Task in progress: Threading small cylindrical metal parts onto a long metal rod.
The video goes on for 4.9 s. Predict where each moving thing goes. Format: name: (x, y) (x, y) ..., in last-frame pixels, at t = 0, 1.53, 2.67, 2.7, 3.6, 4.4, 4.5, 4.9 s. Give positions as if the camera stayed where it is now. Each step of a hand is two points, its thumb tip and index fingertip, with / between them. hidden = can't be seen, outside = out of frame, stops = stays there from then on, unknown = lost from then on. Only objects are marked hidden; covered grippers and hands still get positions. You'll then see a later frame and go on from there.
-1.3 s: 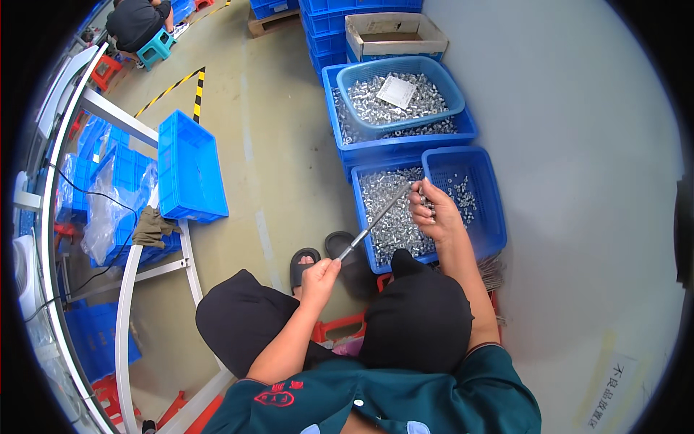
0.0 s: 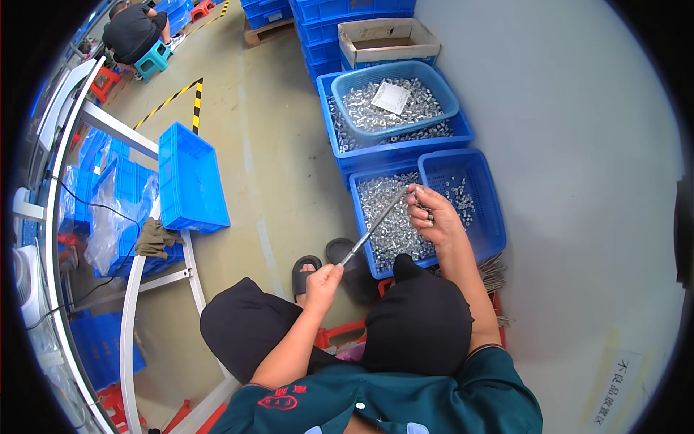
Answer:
right hand: (418, 190)/(409, 191) (406, 196)/(394, 198) (413, 185)/(405, 190) (412, 186)/(401, 192) (418, 194)/(408, 196) (412, 196)/(399, 193) (418, 193)/(407, 191) (422, 189)/(411, 191)

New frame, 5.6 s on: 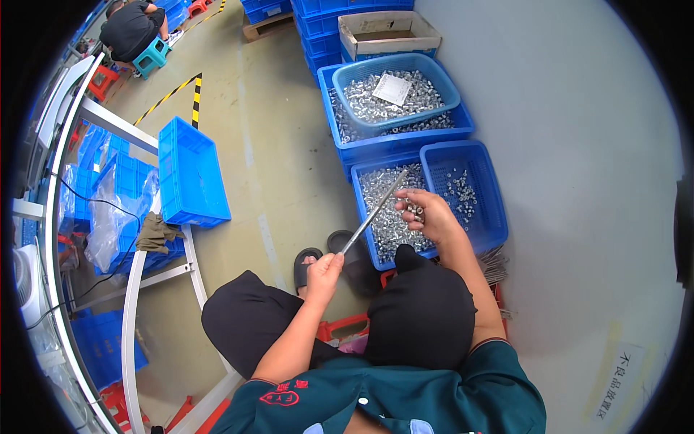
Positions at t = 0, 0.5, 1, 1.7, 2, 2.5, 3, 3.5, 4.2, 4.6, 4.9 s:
long thin metal rod: (374, 214) (377, 226) (376, 225) (377, 223) (379, 226) (375, 224) (375, 221) (378, 226) (370, 218) (379, 226) (380, 229)
handful of small cylindrical metal parts: (416, 212) (425, 200) (417, 201) (422, 196) (420, 198) (415, 202) (420, 202) (423, 196) (419, 211) (425, 195) (423, 199)
right hand: (407, 195)/(400, 195) (424, 177)/(414, 182) (402, 191)/(398, 195) (424, 180)/(410, 178) (421, 181)/(408, 176) (405, 190)/(393, 189) (416, 186)/(408, 188) (424, 176)/(413, 185) (413, 189)/(399, 193) (427, 177)/(418, 171) (421, 182)/(411, 174)

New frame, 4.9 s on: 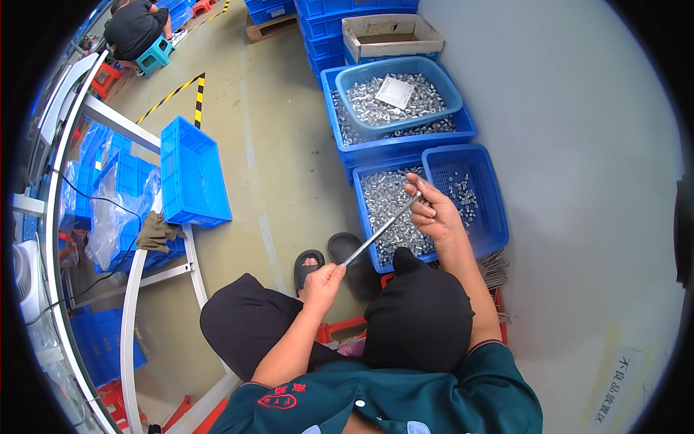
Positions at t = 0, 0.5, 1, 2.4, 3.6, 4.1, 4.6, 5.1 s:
handful of small cylindrical metal parts: (424, 202) (424, 201) (448, 226) (491, 283) (419, 199) (421, 190) (418, 192) (420, 199)
left hand: (341, 267)/(334, 280) (340, 267)/(336, 281) (342, 263)/(340, 279) (353, 272)/(348, 288) (350, 265)/(348, 283) (340, 268)/(341, 285) stops
right hand: (422, 185)/(413, 177) (417, 184)/(410, 178) (443, 206)/(431, 196) (491, 267)/(486, 259) (417, 183)/(406, 180) (422, 173)/(408, 174) (420, 179)/(407, 175) (418, 185)/(407, 178)

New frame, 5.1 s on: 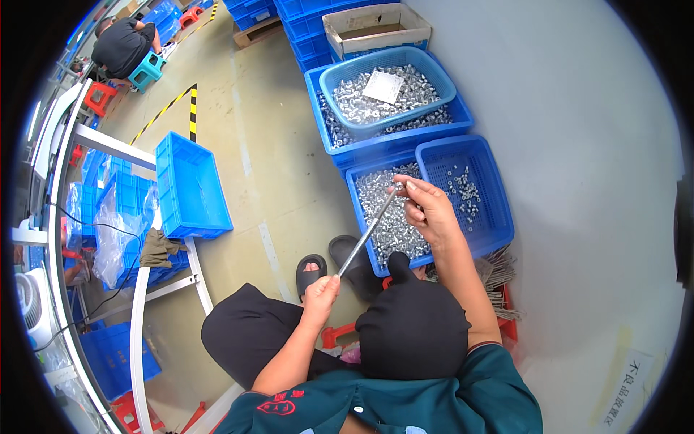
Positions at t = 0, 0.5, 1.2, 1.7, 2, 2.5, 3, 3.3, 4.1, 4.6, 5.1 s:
handful of small cylindrical metal parts: (413, 200) (419, 203) (415, 204) (404, 220) (411, 208) (414, 203) (410, 205) (409, 213) (419, 206) (423, 209) (426, 212)
right hand: (410, 186)/(398, 178) (410, 196)/(404, 191) (397, 199)/(399, 201) (404, 207)/(398, 204) (410, 194)/(405, 195) (415, 187)/(410, 187) (407, 188)/(396, 192) (403, 197)/(389, 200) (420, 188)/(408, 192) (423, 192)/(413, 194) (419, 197)/(411, 199)

